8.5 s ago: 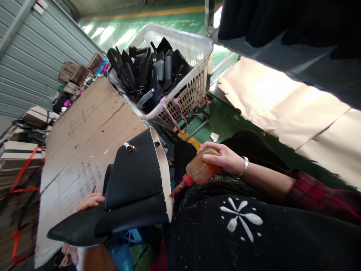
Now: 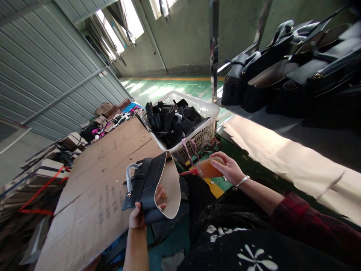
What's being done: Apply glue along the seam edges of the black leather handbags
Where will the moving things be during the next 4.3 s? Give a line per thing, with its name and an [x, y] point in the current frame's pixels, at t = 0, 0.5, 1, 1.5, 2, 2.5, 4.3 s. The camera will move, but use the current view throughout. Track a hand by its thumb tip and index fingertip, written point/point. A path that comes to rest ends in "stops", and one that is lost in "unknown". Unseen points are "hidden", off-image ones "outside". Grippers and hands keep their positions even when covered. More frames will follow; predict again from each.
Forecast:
glue squeeze bottle with red nozzle: [207, 169] [199, 163] [199, 165] [201, 171] [199, 163] [202, 172] [210, 194]
left hand: [137, 203]/[154, 187] [137, 204]/[155, 188] [138, 204]/[154, 188] [138, 204]/[154, 188] [138, 204]/[155, 188] [139, 204]/[155, 188] [152, 207]/[147, 193]
right hand: [210, 161]/[211, 159] [201, 155]/[202, 154] [200, 157]/[201, 157] [201, 161]/[203, 162] [200, 154]/[202, 155] [201, 162]/[204, 164] [207, 182]/[210, 183]

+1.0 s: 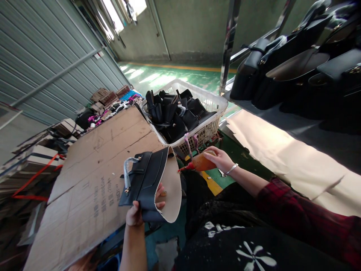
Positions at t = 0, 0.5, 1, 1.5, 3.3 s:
glue squeeze bottle with red nozzle: [202, 163] [204, 169] [202, 161] [204, 170] [212, 194]
left hand: [135, 202]/[153, 184] [135, 201]/[153, 184] [136, 201]/[153, 184] [136, 201]/[154, 184] [150, 204]/[145, 189]
right hand: [203, 154]/[204, 154] [205, 159]/[206, 160] [204, 152]/[205, 153] [205, 160]/[207, 162] [210, 182]/[212, 183]

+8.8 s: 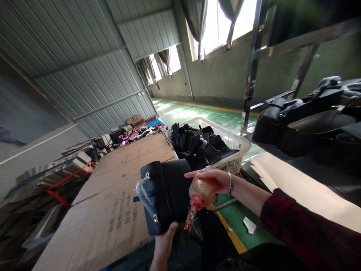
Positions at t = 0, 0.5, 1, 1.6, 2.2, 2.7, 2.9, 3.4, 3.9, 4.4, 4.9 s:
glue squeeze bottle with red nozzle: [201, 193] [191, 190] [198, 182] [259, 207] [236, 207] [245, 213] [243, 216] [235, 215] [239, 224] [237, 221] [242, 237]
black leather handbag with wrapped handle: [167, 194] [173, 198] [167, 179] [172, 201] [172, 204] [181, 208] stops
left hand: [175, 221]/[170, 212] [142, 237]/[147, 234] [144, 182]/[143, 174] [148, 221]/[145, 212] [145, 231]/[146, 220] [144, 214]/[152, 202] stops
right hand: [197, 175]/[186, 177] [190, 174]/[180, 177] [198, 166]/[186, 165] [258, 190]/[248, 192] [239, 195]/[238, 198] [250, 201]/[249, 204] [246, 204]/[246, 206] [236, 204]/[237, 205] [238, 210]/[240, 213] [238, 208]/[240, 212] [240, 219]/[241, 223]

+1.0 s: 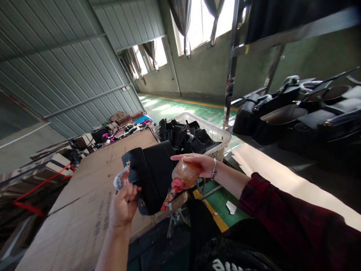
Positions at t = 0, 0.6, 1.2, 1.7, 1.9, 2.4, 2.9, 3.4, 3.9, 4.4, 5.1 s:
glue squeeze bottle with red nozzle: [184, 175] [238, 191] [219, 194] [227, 198] [225, 201] [218, 201] [222, 208] [220, 206] [224, 220] [223, 211] [223, 218]
black leather handbag with wrapped handle: [153, 175] [161, 195] [160, 198] [170, 201] stops
left hand: [130, 180]/[129, 172] [136, 219]/[133, 210] [134, 229]/[134, 218] [133, 213]/[140, 199] [134, 213]/[141, 199] [135, 210]/[140, 199] stops
right hand: [183, 159]/[172, 159] [237, 176]/[228, 180] [221, 183]/[221, 185] [230, 187]/[230, 190] [227, 190]/[228, 192] [219, 192]/[221, 192] [221, 196]/[223, 199] [221, 194]/[223, 198] [223, 204]/[223, 207] [222, 198]/[224, 202] [223, 204]/[225, 208]

